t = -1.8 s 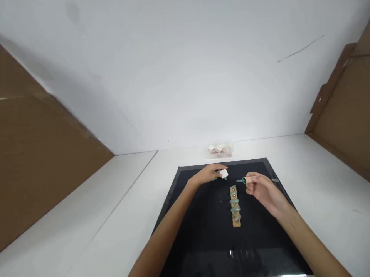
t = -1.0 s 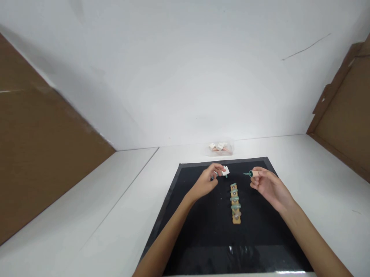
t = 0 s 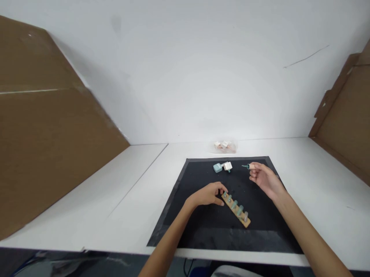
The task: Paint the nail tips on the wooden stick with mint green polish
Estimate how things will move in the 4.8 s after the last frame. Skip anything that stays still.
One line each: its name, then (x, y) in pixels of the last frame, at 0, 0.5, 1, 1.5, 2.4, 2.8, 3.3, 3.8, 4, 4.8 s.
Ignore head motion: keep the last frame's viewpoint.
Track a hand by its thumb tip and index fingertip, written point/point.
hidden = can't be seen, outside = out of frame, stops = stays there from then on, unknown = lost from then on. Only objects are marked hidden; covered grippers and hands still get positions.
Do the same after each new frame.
wooden stick with nail tips: (236, 209) (232, 196) (236, 166) (230, 176) (230, 184) (227, 185) (224, 185) (226, 185) (225, 185) (226, 188)
nail polish brush with pink handle: (253, 166) (254, 158) (254, 151) (243, 154) (241, 159) (242, 156) (238, 159) (236, 163) stops
left hand: (223, 207)/(228, 195) (224, 199)/(217, 191) (231, 168)/(217, 166) (230, 164)/(234, 170) (225, 167)/(230, 169) (228, 171)/(232, 169) (224, 162)/(225, 168) (227, 163)/(229, 169) stops
right hand: (253, 165)/(252, 165) (259, 157)/(254, 156) (254, 151)/(253, 146) (242, 155)/(241, 152) (239, 154)/(241, 160) (240, 152)/(241, 156) (235, 158)/(235, 160) (233, 162)/(233, 164) (233, 164)/(233, 164) (234, 166)/(232, 164)

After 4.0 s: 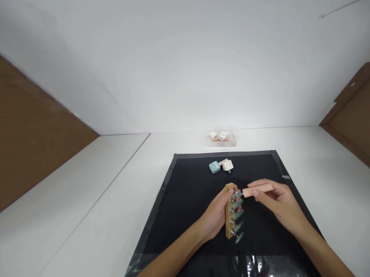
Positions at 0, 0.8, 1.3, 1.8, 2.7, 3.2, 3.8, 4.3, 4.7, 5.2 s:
wooden stick with nail tips: (231, 212) (232, 218) (232, 219) (233, 219) (232, 218) (229, 216) (230, 214) (228, 212) stops
nail polish brush with pink handle: (255, 190) (263, 199) (264, 197) (267, 197) (266, 189) (247, 195) stops
left hand: (237, 187)/(238, 191) (240, 191)/(241, 198) (241, 191)/(240, 201) (241, 191)/(240, 200) (239, 191)/(238, 199) (233, 187)/(234, 193) (229, 186)/(232, 190) (227, 186)/(229, 189) stops
right hand: (249, 192)/(247, 190) (254, 200)/(252, 201) (256, 194)/(253, 198) (258, 194)/(255, 198) (258, 189)/(259, 186) (248, 194)/(241, 189) (246, 196)/(239, 196) (246, 198)/(234, 195) (248, 198)/(237, 202) (249, 198)/(237, 206)

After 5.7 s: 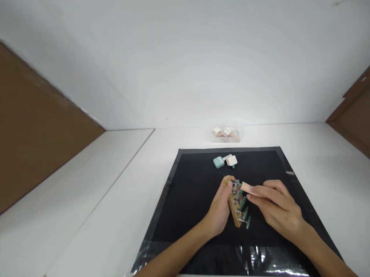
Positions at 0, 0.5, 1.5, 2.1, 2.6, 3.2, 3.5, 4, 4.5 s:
wooden stick with nail tips: (235, 204) (236, 206) (238, 213) (241, 209) (242, 207) (243, 207) (241, 208) (241, 211) (243, 213)
nail polish brush with pink handle: (252, 190) (275, 184) (276, 190) (271, 189) (271, 194) (274, 189) (274, 186) (271, 193) (270, 187)
left hand: (233, 180)/(235, 182) (239, 183)/(238, 191) (243, 190)/(246, 199) (248, 190)/(248, 199) (248, 189)/(248, 200) (248, 190)/(247, 199) (245, 189)/(246, 199) (243, 187)/(246, 196) (247, 187)/(246, 197)
right hand: (256, 194)/(246, 198) (272, 182)/(271, 180) (277, 182)/(271, 187) (266, 182)/(268, 188) (265, 184)/(266, 191) (269, 181)/(270, 189) (271, 179)/(271, 186) (267, 185)/(267, 190) (267, 182)/(266, 187)

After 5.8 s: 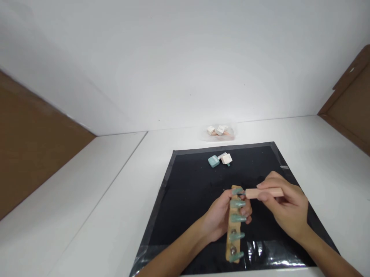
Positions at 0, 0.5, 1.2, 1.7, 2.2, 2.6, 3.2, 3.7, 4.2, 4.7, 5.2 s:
right hand: (257, 187)/(256, 191) (255, 188)/(252, 196) (258, 187)/(257, 194) (255, 186)/(255, 192) (260, 181)/(259, 192) (259, 184)/(259, 194) (258, 185)/(257, 195) (261, 182)/(259, 193) (256, 189)/(254, 198) (258, 185)/(259, 194) (259, 185)/(259, 192)

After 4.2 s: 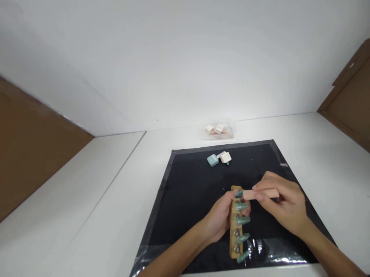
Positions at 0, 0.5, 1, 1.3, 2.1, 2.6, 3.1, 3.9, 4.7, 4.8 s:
wooden stick with nail tips: (236, 222) (237, 220) (236, 215) (236, 215) (236, 215) (235, 212) (236, 211) (235, 210) (236, 214) (236, 215)
nail polish brush with pink handle: (258, 194) (266, 191) (265, 187) (266, 187) (266, 193) (268, 179) (264, 192) (266, 187) (270, 189) (268, 190)
left hand: (243, 191)/(243, 203) (241, 186)/(243, 205) (239, 186)/(240, 199) (237, 188)/(240, 200) stops
right hand: (257, 187)/(255, 196) (260, 182)/(260, 192) (261, 182)/(260, 190) (259, 182)/(260, 188) (258, 184)/(259, 191) (263, 174)/(263, 181) (259, 183)/(261, 190) (262, 179)/(264, 190) stops

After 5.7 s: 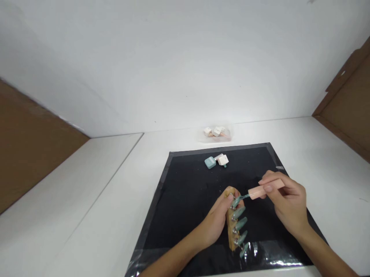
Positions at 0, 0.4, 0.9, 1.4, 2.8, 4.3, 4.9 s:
right hand: (260, 181)/(259, 188) (257, 183)/(258, 190) (259, 182)/(259, 189) (258, 186)/(257, 190) (255, 185)/(257, 192) (257, 186)/(257, 194) (257, 188)/(256, 193)

